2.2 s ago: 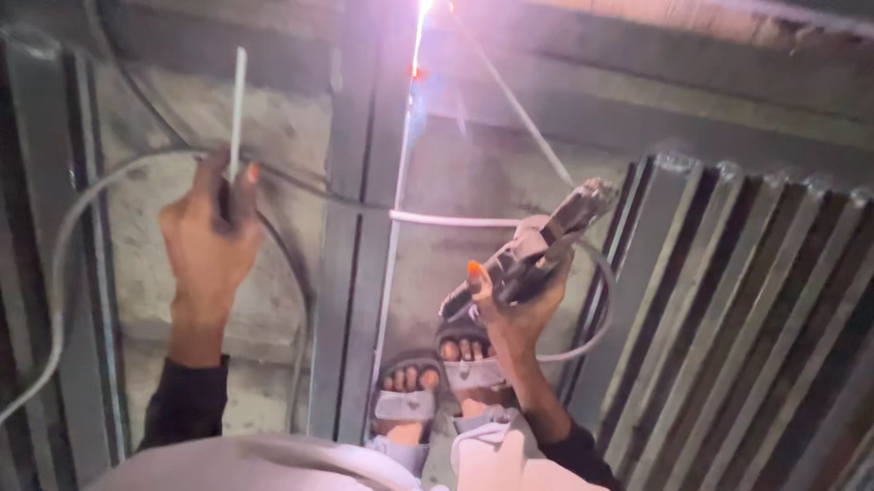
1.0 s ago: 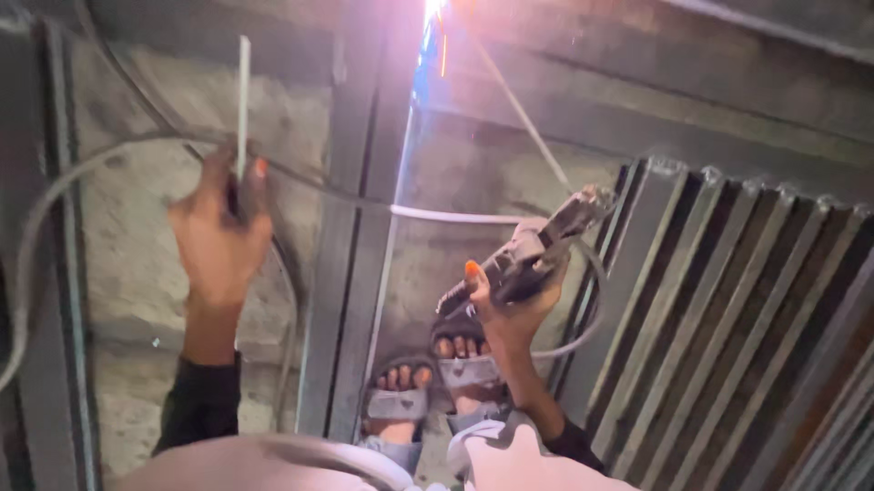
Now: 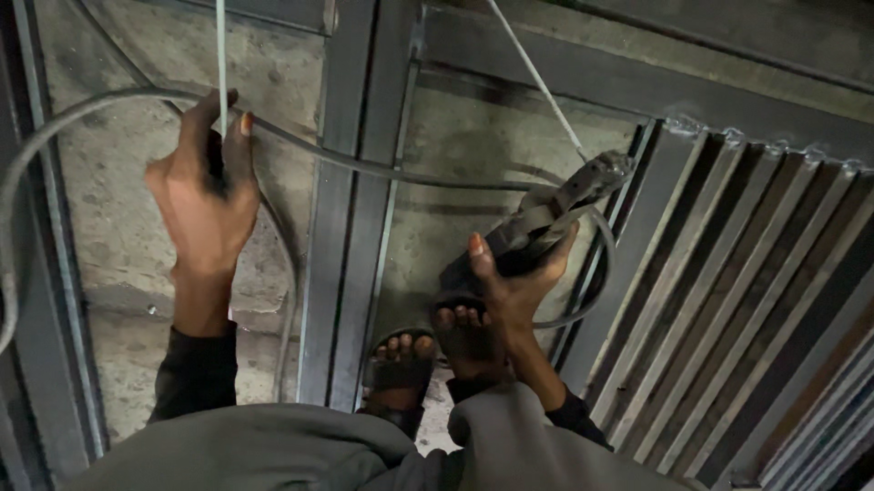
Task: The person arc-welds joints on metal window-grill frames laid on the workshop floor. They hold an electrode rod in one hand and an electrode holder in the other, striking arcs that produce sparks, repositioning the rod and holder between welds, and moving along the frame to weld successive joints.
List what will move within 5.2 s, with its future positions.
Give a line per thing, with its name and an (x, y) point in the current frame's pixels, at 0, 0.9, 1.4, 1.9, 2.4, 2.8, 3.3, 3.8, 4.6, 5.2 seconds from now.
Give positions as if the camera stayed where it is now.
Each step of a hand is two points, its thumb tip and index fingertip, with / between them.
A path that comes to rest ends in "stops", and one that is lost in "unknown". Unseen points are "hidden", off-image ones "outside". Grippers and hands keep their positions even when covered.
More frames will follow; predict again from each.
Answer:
welding electrode holder: (546, 218) (546, 212) (550, 220) (545, 208) (524, 216) (542, 212) (529, 218) (549, 218) (530, 216) (570, 214)
long gray welding rod: (223, 65) (220, 66) (224, 62) (224, 67) (242, 74) (221, 76) (221, 65) (217, 76) (229, 70) (206, 61)
thin welding electrode: (533, 71) (535, 67) (550, 72) (533, 64) (511, 63) (541, 80) (523, 66) (551, 80) (504, 51) (567, 62)
right hand: (477, 242)/(543, 209) (476, 239)/(554, 204) (479, 237)/(553, 199) (474, 233)/(560, 203) (466, 233)/(535, 197) (472, 237)/(545, 200) (467, 237)/(534, 203) (475, 236)/(545, 203) (464, 236)/(524, 208) (571, 222)/(563, 195)

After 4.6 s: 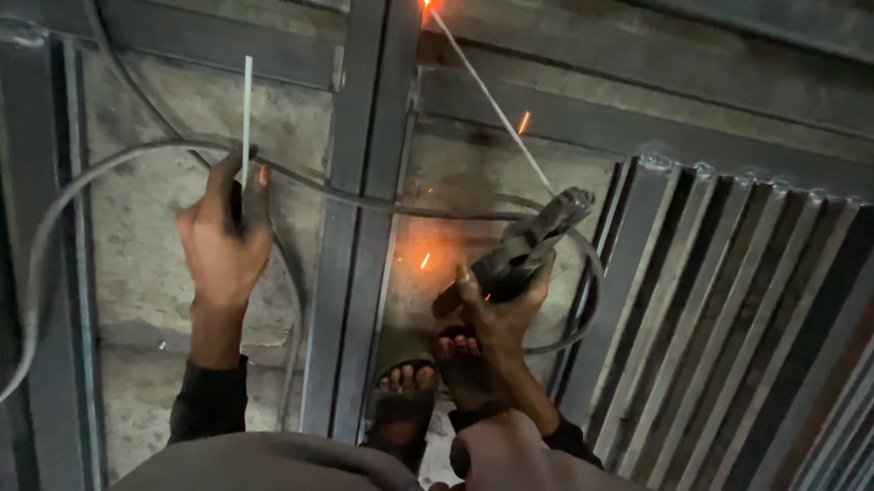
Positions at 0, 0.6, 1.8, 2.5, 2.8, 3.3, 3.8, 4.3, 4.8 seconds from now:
welding electrode holder: (523, 248) (561, 246) (529, 242) (544, 239) (529, 246) (545, 247) (529, 248) (540, 253) (534, 246)
long gray welding rod: (247, 123) (227, 116) (242, 128) (230, 119) (237, 125) (229, 117) (234, 122) stops
thin welding electrode: (492, 101) (550, 110) (515, 113) (525, 110) (513, 114) (530, 114) (516, 116) (521, 111) (522, 119)
right hand: (461, 268)/(517, 241) (562, 253)/(554, 228) (480, 257)/(527, 225) (490, 260)/(547, 233) (478, 261)/(528, 229) (491, 266)/(553, 235) (476, 259)/(529, 230) (482, 263)/(531, 236) (480, 266)/(543, 233)

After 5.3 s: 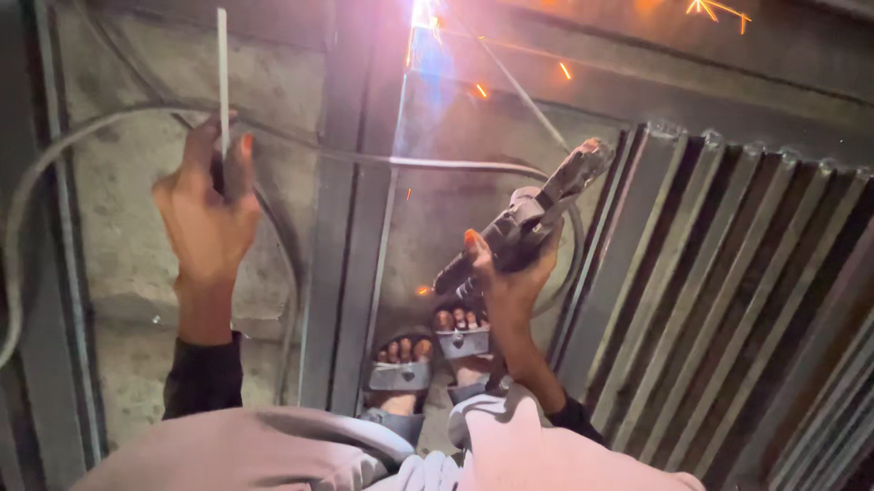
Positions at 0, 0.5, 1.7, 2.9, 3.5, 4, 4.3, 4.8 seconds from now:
welding electrode holder: (527, 221) (542, 206) (540, 205) (539, 219) (537, 209) (529, 213) (536, 217) (524, 215)
thin welding electrode: (516, 85) (535, 74) (537, 86) (524, 71) (522, 85) (526, 92) (531, 94) (512, 89)
right hand: (475, 237)/(544, 206) (484, 224)/(541, 195) (484, 231)/(546, 198) (476, 219)/(534, 189) (474, 228)/(545, 192) (469, 218)/(536, 177) (473, 216)/(556, 181) (462, 214)/(543, 172)

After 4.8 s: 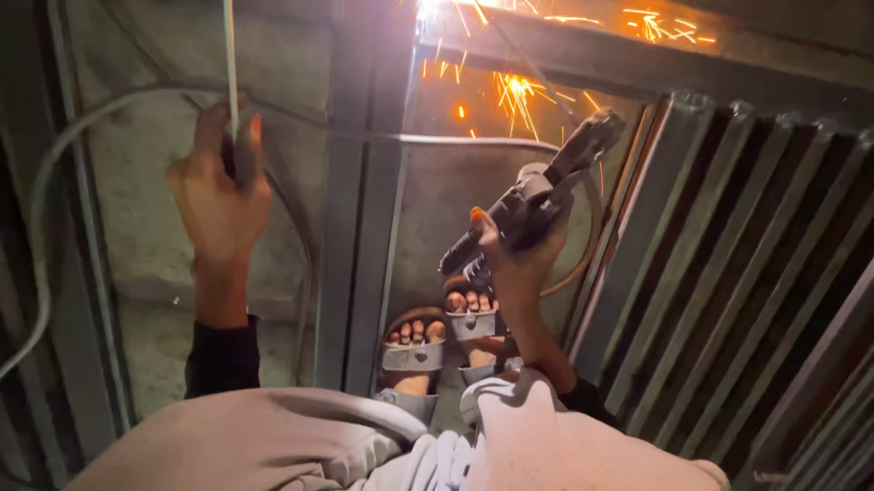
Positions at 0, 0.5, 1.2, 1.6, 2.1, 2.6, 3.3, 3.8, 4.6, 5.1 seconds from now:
welding electrode holder: (538, 195) (549, 194) (534, 191) (554, 183) (537, 183) (530, 194) (553, 158) (550, 144) (529, 153) (525, 160)
long gray welding rod: (231, 68) (222, 78) (228, 70) (232, 77) (234, 75) (245, 77) (236, 74) (230, 73) (242, 84) (245, 83)
thin welding electrode: (526, 61) (547, 69) (526, 66) (564, 58) (535, 54) (520, 60) (563, 44) (568, 33) (517, 7) (524, 30)
right hand: (474, 194)/(558, 150) (481, 197)/(558, 162) (475, 209)/(532, 172) (498, 202)/(564, 172) (480, 201)/(533, 169) (470, 195)/(526, 157) (499, 187)/(544, 156) (491, 170)/(557, 139) (474, 172)/(526, 136) (474, 179)/(520, 150)

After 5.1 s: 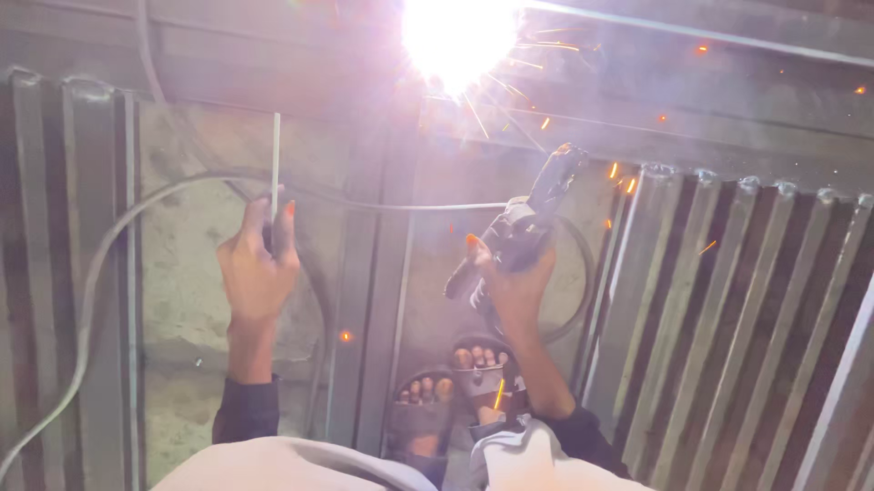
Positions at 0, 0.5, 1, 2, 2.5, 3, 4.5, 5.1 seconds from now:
welding electrode holder: (520, 224) (518, 230) (521, 228) (780, 228) (750, 210) (788, 146) (607, 144) (594, 141)
long gray welding rod: (276, 168) (274, 164) (274, 153) hidden hidden hidden (204, 248) (176, 284)
thin welding electrode: (511, 117) (505, 121) (507, 122) hidden hidden hidden (572, 37) (545, 27)
left hand: (287, 207)/(277, 193) (288, 206)/(276, 194) (284, 195)/(274, 180) (166, 118)/(169, 122) unknown
right hand: (475, 242)/(515, 215) (476, 245)/(516, 226) (487, 239)/(528, 205) (642, 477)/(613, 439) outside/(621, 458) (658, 250)/(644, 194) (542, 189)/(608, 143) (529, 182)/(606, 136)

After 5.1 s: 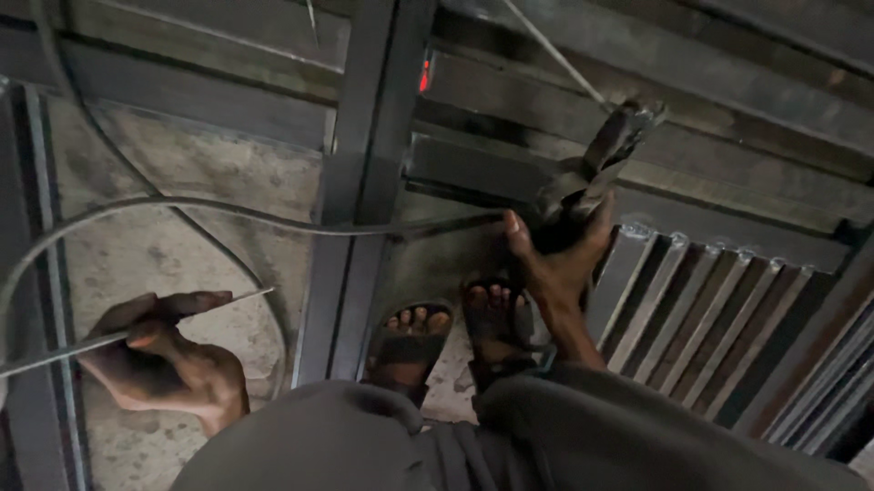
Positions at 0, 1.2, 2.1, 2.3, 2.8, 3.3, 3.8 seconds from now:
welding electrode holder: (580, 184) (569, 187) (557, 200) (560, 187) (551, 189) (565, 196) (551, 191)
long gray welding rod: (116, 337) (133, 326) (132, 316) (125, 312) (120, 317) (119, 319) (130, 314)
thin welding electrode: (552, 49) (550, 62) (545, 56) (556, 69) (534, 57) (566, 78) (537, 64)
left hand: (131, 330)/(143, 310) (202, 292)/(206, 277) (194, 278)/(199, 265) (195, 282)/(203, 273) (200, 282)/(203, 271) (193, 293)/(204, 282) (192, 288)/(198, 278)
right hand: (510, 217)/(593, 177) (497, 218)/(578, 177) (494, 219)/(582, 183) (496, 223)/(584, 187) (489, 221)/(557, 183) (497, 222)/(554, 191) (485, 225)/(563, 188)

